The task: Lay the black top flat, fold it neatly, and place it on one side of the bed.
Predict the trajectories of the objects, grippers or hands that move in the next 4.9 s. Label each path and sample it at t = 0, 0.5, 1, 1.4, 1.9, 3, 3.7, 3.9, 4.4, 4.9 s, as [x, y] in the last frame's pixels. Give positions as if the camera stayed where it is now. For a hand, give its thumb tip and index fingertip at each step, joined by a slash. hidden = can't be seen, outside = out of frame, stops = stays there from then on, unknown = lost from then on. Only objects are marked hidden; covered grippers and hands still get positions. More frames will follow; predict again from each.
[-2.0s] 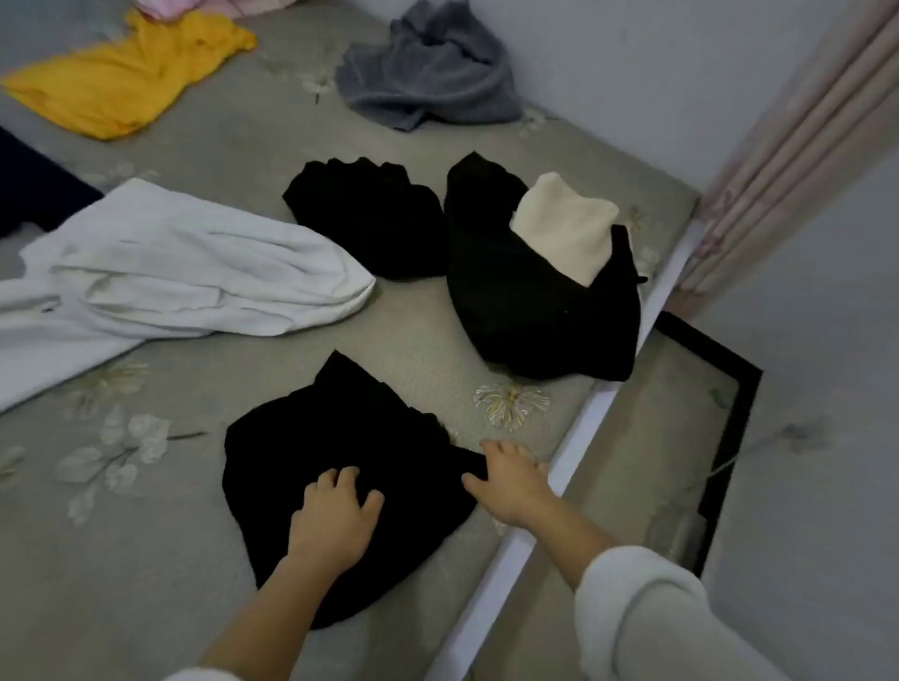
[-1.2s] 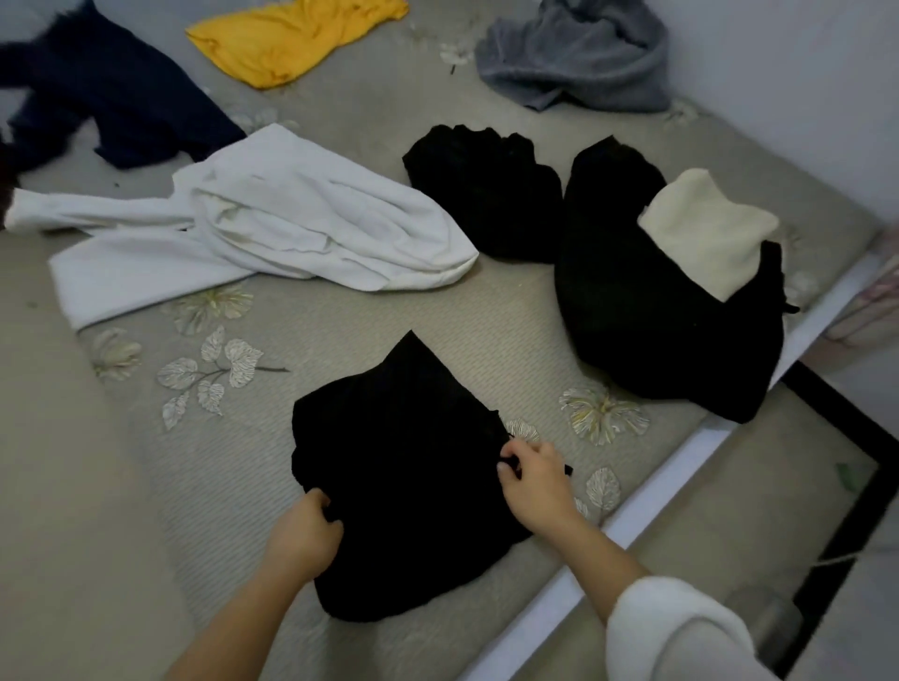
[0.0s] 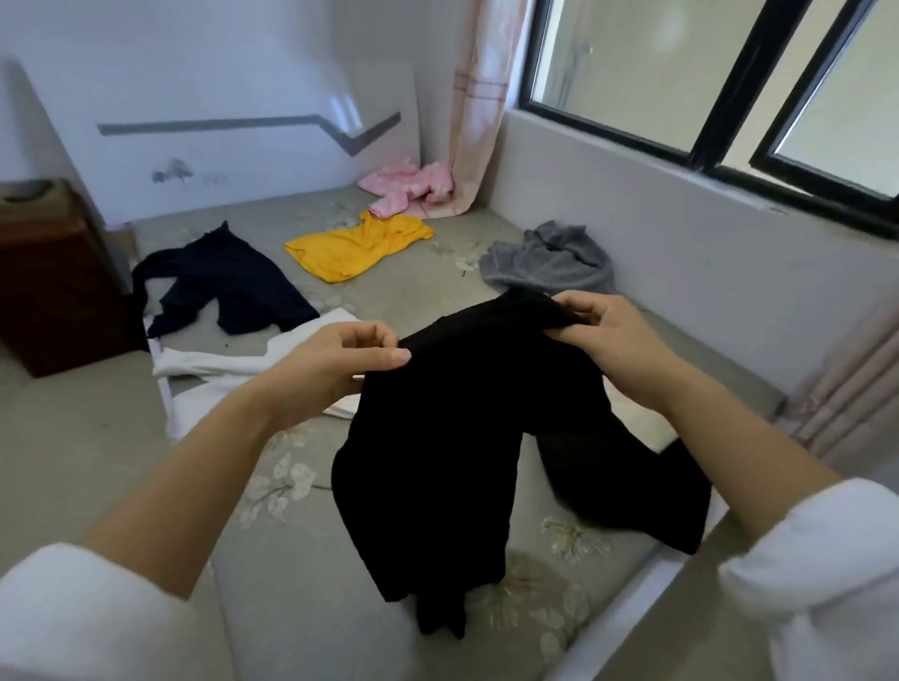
black long-sleeved top with tan trim: [457, 421] [581, 340] [609, 329] [596, 381] [560, 375] [555, 423] [504, 415] [512, 452] [562, 423] [531, 417]
left hand: [410, 361]/[391, 360] [489, 307]/[462, 301] [468, 278]/[469, 306] [340, 248]/[364, 262] [410, 452]/[364, 400] [461, 327]/[448, 331] [454, 334]/[455, 350] [505, 328]/[507, 334] [445, 502]/[423, 452] [386, 390]/[406, 408]
right hand: [536, 333]/[528, 323] [579, 278]/[560, 267] [583, 276]/[573, 259] [593, 270]/[582, 265] [581, 206]/[574, 222] [509, 305]/[500, 309] [560, 294]/[560, 293] [510, 400]/[479, 353] [524, 338]/[520, 331] [563, 298]/[562, 300]

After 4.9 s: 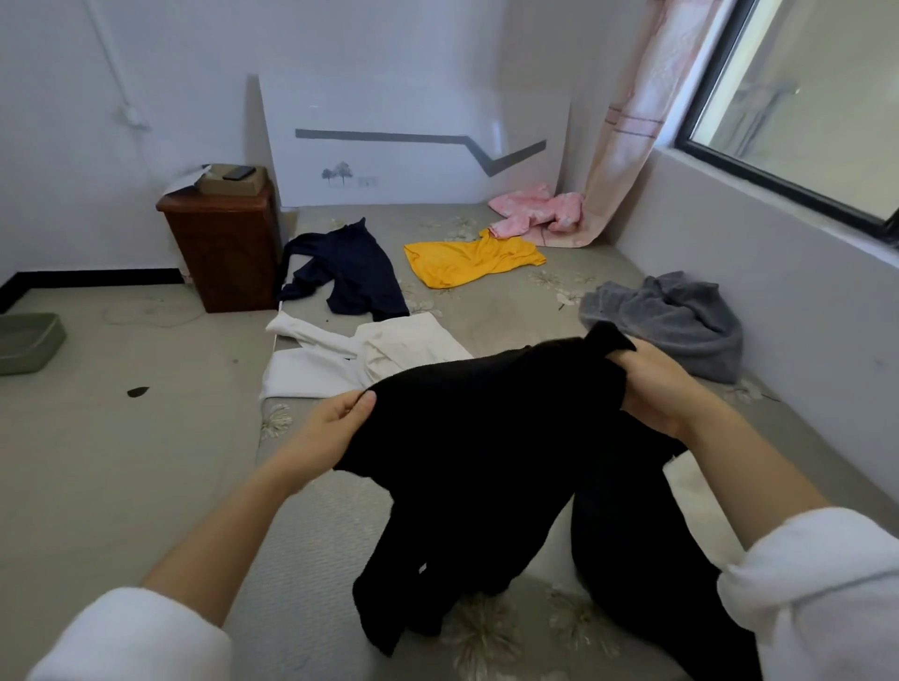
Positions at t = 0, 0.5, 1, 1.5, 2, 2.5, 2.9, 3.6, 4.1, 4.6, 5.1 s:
black long-sleeved top with tan trim: [478, 456] [479, 469] [467, 456] [424, 487] [401, 326] [391, 475] [391, 551] [389, 551] [392, 564] [392, 564] [390, 530]
left hand: [378, 390]/[395, 413] [345, 436]/[341, 436] [329, 339]/[370, 373] [299, 412]/[293, 416] [239, 259]/[238, 263] [272, 545]/[272, 538] outside/[304, 671] outside/[349, 675] outside [323, 510]/[329, 506] [317, 475]/[312, 470]
right hand: [588, 350]/[583, 351] [585, 388]/[593, 379] [570, 315]/[541, 328] [562, 365]/[580, 387] [545, 271]/[538, 278] [527, 484]/[528, 483] [526, 623]/[519, 620] [479, 654]/[474, 636] [467, 630]/[453, 635] [428, 489]/[421, 489] [382, 443]/[378, 430]

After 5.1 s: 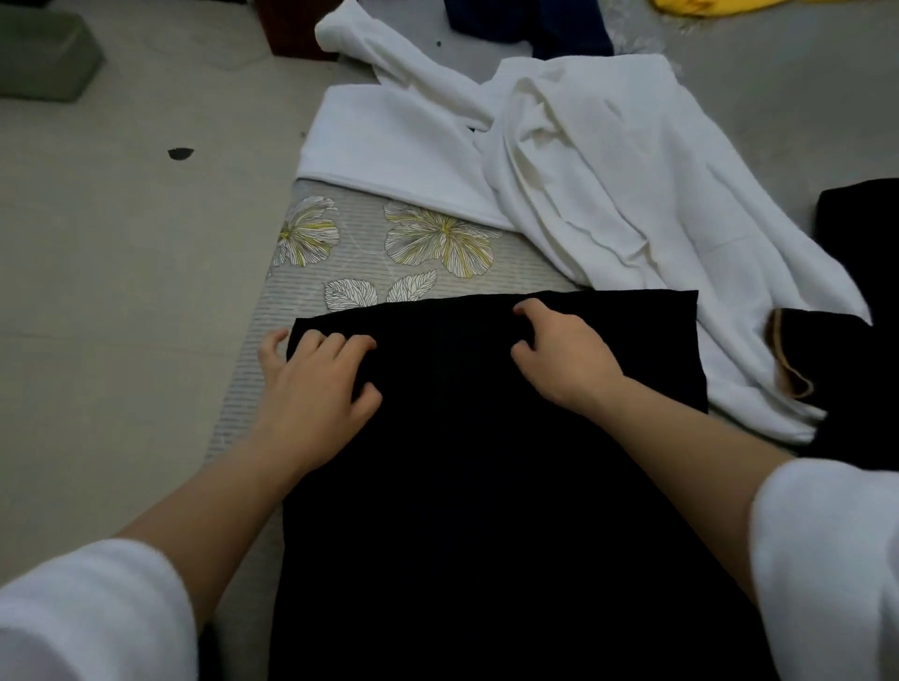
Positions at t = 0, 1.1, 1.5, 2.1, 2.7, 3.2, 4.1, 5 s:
black long-sleeved top with tan trim: [499, 506] [478, 494] [472, 480] [474, 583] [474, 583] [474, 583] outside outside
left hand: [368, 380]/[363, 357] [260, 289]/[254, 293] [290, 286]/[289, 269] [405, 530]/[394, 456] outside outside outside [838, 439]/[882, 444]
right hand: [522, 339]/[515, 304] [657, 301]/[664, 310] [623, 276]/[634, 253] [641, 525]/[638, 448] outside outside outside outside

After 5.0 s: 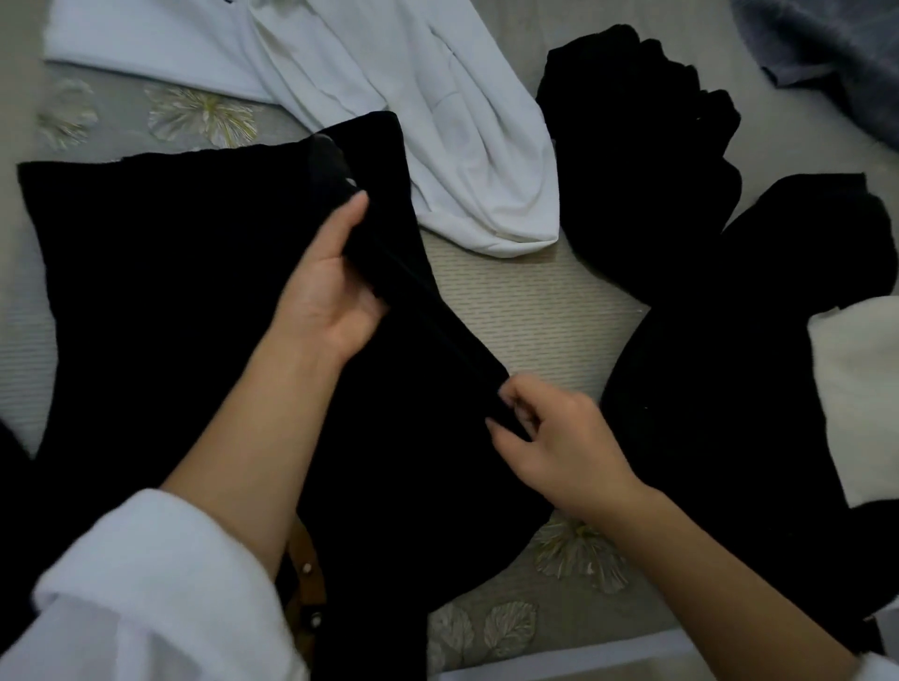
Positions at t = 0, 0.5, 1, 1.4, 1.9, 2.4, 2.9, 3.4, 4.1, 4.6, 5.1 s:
black long-sleeved top with tan trim: [253, 393] [272, 391] [273, 387] [271, 390] [241, 396] [249, 388] [168, 404] [294, 374] [273, 390] [283, 381] [295, 383]
left hand: [376, 198]/[408, 200] [231, 282]/[234, 285] [182, 237]/[175, 234] [128, 235]/[139, 226] [114, 314]/[100, 277] outside outside [159, 490]/[165, 440] [133, 554]/[102, 464] [173, 530]/[136, 435] [178, 522]/[143, 433]
right hand: [484, 418]/[502, 412] [384, 460]/[404, 422] [370, 457]/[398, 421] [360, 462]/[400, 416] [350, 458]/[398, 420] [139, 508]/[162, 415] [136, 527]/[165, 420] [250, 407]/[234, 399] [140, 360]/[149, 357] [272, 306]/[289, 301] [381, 267]/[373, 267]

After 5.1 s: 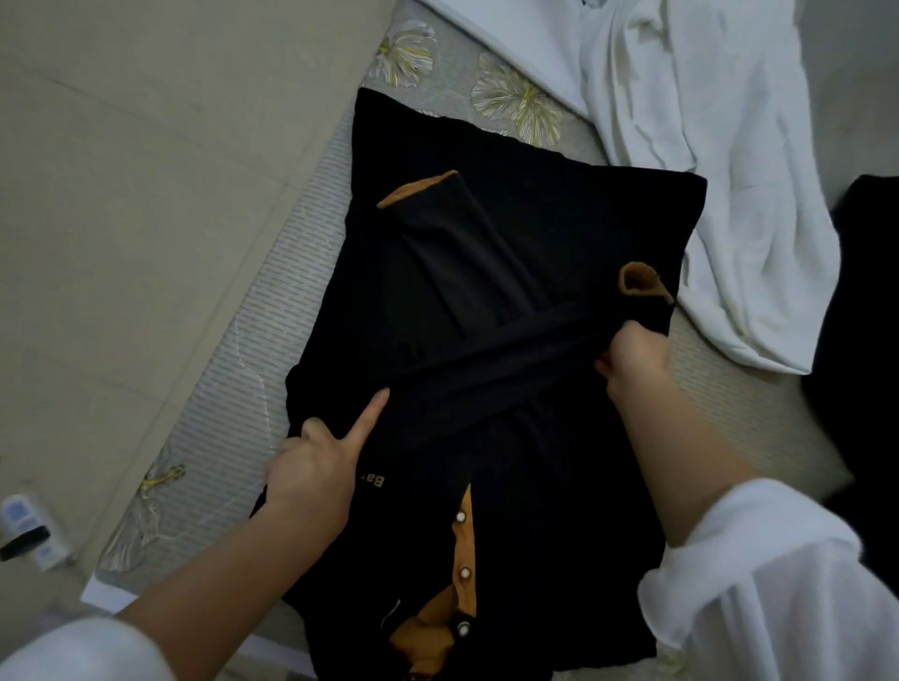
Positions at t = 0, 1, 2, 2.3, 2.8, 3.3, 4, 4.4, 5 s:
black long-sleeved top with tan trim: [492, 386] [494, 386] [488, 391] [488, 391] [480, 474] [476, 482] [470, 411] [484, 407] [469, 397]
left hand: [359, 468]/[386, 385] [371, 459]/[382, 371] outside/[382, 596] [326, 669]/[383, 589] outside [388, 507]/[411, 492] [383, 340]/[366, 335] [352, 333]/[338, 312] [504, 552]/[538, 510]
right hand: [629, 322]/[622, 319] [663, 293]/[662, 295] outside/[541, 624] outside/[507, 629] outside [603, 521]/[593, 497] [639, 384]/[635, 375] [657, 397]/[663, 408] [604, 301]/[613, 300]

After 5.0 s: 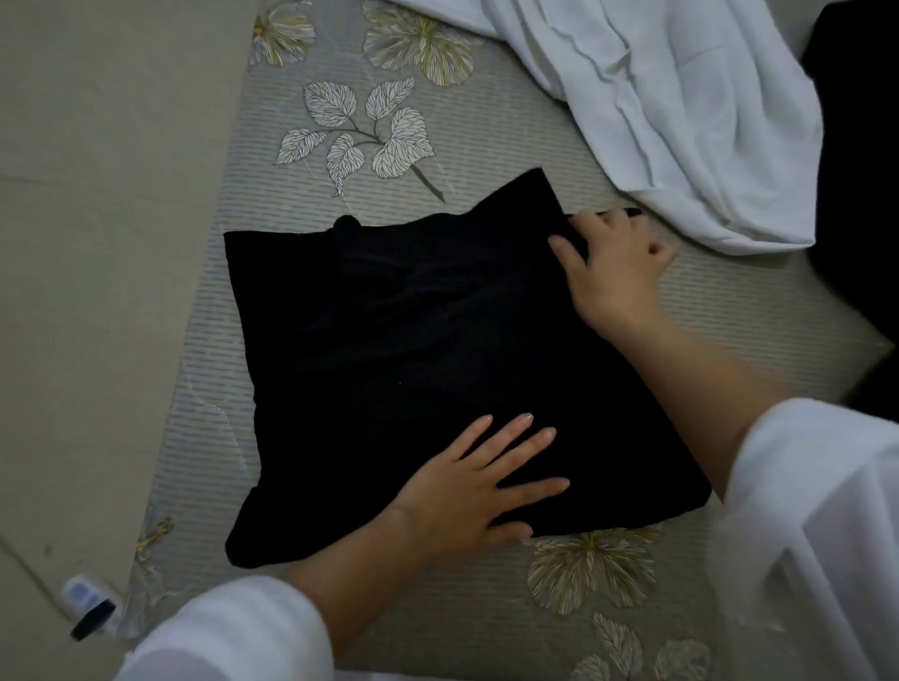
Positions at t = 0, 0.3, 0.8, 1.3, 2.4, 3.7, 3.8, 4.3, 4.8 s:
black long-sleeved top with tan trim: [449, 372] [460, 375] [460, 375] [455, 383] [328, 411] [305, 401] [290, 404] [338, 411] [436, 457]
left hand: [524, 521]/[551, 469] [449, 382]/[443, 314] [406, 355]/[395, 296] [486, 444]/[476, 374] [257, 392]/[313, 375] [235, 505]/[227, 458] [237, 502]/[236, 456] [314, 541]/[309, 507] [573, 598]/[548, 638]
right hand: [562, 229]/[574, 226] [515, 328]/[520, 276] [594, 357]/[614, 301] [634, 403]/[635, 398] [323, 392]/[345, 299] [247, 300]/[251, 283] [317, 309]/[330, 270] [432, 450]/[447, 402] [594, 431]/[632, 402]

